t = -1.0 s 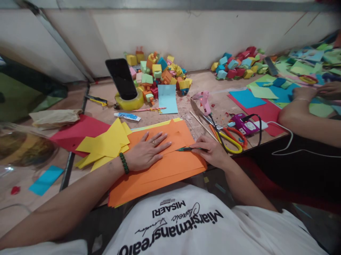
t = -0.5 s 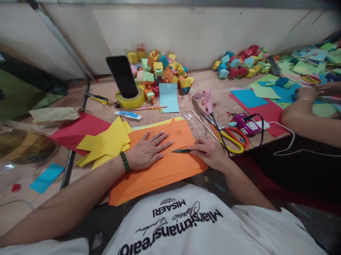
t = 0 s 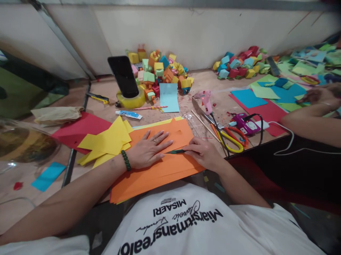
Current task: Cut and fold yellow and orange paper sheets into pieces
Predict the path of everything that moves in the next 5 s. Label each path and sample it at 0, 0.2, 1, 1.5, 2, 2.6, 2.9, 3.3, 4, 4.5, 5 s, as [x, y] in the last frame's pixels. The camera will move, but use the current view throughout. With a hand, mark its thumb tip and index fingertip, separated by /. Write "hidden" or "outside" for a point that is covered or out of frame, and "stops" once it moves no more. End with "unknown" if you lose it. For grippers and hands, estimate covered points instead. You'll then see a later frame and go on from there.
green craft knife: [182, 152] [182, 152] [176, 155] [191, 152] [204, 135] [197, 140] [197, 142] [182, 153] [173, 160] stops
orange paper strips: [172, 140] [170, 140] [168, 142] [168, 143] [168, 142] [166, 143] [167, 144] [165, 146] [164, 148] stops
left hand: [166, 154]/[173, 142] [161, 149]/[169, 139] [157, 148]/[166, 139] [162, 153]/[167, 138] [163, 154]/[160, 138] [165, 155]/[162, 144] [164, 153]/[160, 144] [165, 149]/[170, 134] [166, 151]/[174, 141] [166, 151]/[174, 141] [164, 153]/[171, 141]
right hand: [189, 150]/[183, 150] [188, 150]/[182, 150] [183, 154]/[177, 154] [201, 151]/[196, 148] [206, 137]/[204, 134] [197, 139]/[193, 137] [197, 142]/[193, 141] [187, 153]/[182, 152] [180, 158]/[176, 159] [182, 159]/[177, 160] [179, 158]/[174, 158]

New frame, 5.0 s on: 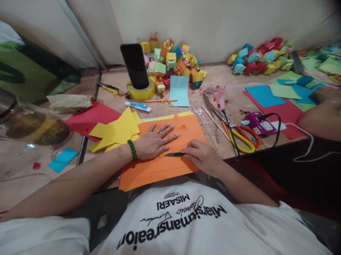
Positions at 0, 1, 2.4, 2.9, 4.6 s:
green craft knife: [178, 154] [209, 130] [220, 135] stops
orange paper strips: [170, 142] [170, 137] [167, 130] [171, 128] [117, 128]
left hand: [171, 147]/[178, 136] [172, 153]/[168, 130] [178, 131]/[171, 116] [188, 127]/[185, 111] [123, 107]/[121, 98]
right hand: [187, 153]/[181, 153] [216, 133]/[212, 128] [188, 148]/[184, 139] [188, 149]/[185, 141] [188, 156]/[187, 139]

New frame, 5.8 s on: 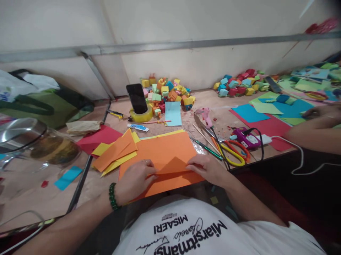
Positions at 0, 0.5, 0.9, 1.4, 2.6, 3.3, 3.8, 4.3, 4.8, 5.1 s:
orange paper sheet: [169, 164] [166, 155] [162, 154] [160, 165] [165, 141] [166, 145] [166, 146] [164, 145] [166, 146] [164, 148]
left hand: [156, 173]/[158, 177] [156, 163]/[153, 169] [155, 164]/[153, 169] [158, 157]/[161, 150] [167, 140]/[169, 142] [166, 140]/[165, 147] [162, 141]/[167, 146] [161, 140]/[160, 145] [164, 142]/[162, 147] [165, 142]/[163, 146]
right hand: [187, 165]/[187, 168] [178, 158]/[182, 152] [171, 156]/[177, 149] [168, 159]/[173, 160] [171, 139]/[179, 129] [176, 133]/[179, 126] [187, 125]/[193, 121] [195, 122]/[201, 114] [201, 122]/[210, 111] [203, 123]/[217, 111]

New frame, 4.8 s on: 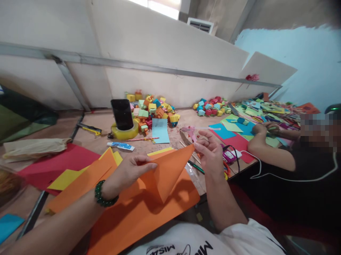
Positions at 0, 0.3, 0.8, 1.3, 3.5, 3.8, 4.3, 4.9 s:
orange paper sheet: [167, 173] [166, 175] [166, 175] [155, 183] [159, 201] [160, 202] [161, 200] [152, 177]
left hand: [158, 165]/[154, 170] [160, 165]/[155, 168] [160, 164]/[156, 168] [152, 164]/[147, 170] [152, 219]/[151, 195] [147, 219]/[144, 197] [140, 221]/[138, 202] [142, 234]/[138, 205]

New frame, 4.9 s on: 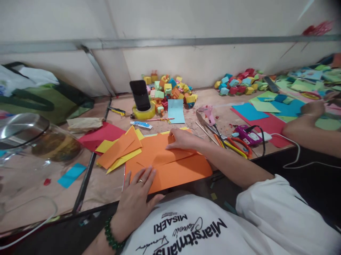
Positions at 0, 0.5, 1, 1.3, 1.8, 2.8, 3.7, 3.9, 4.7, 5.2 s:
orange paper sheet: [167, 152] [156, 153] [170, 165] [170, 158] [170, 155] [172, 156] [171, 159] [172, 157] [170, 154] [171, 153]
left hand: [159, 191]/[156, 171] [137, 168]/[121, 148] [153, 171]/[161, 168] [151, 168]/[161, 162] [152, 164]/[158, 167] [162, 162]/[157, 159] [155, 170]/[163, 169] [155, 169]/[163, 169] [159, 156]/[147, 161] [159, 156]/[149, 160]
right hand: [166, 148]/[170, 138] [171, 145]/[172, 146] [191, 170]/[179, 169] [192, 167]/[180, 168] [183, 170]/[184, 166] [183, 165]/[184, 155] [178, 146]/[175, 140] [183, 139]/[183, 134] [185, 160]/[184, 150] [186, 158]/[185, 147]

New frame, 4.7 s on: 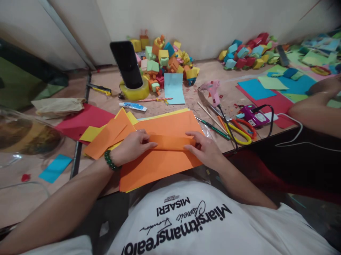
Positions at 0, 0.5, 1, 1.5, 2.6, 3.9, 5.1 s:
left hand: [157, 143]/[144, 148] [156, 142]/[145, 147] [157, 140]/[143, 145] [157, 142]/[145, 147] [157, 148]/[168, 147] [162, 150]/[161, 134] [158, 137]/[151, 145]
right hand: [186, 145]/[185, 135] [186, 143]/[185, 131] [185, 142]/[187, 129] [187, 142]/[187, 130] [182, 147]/[173, 143] [189, 144]/[183, 132] [196, 128]/[197, 128]

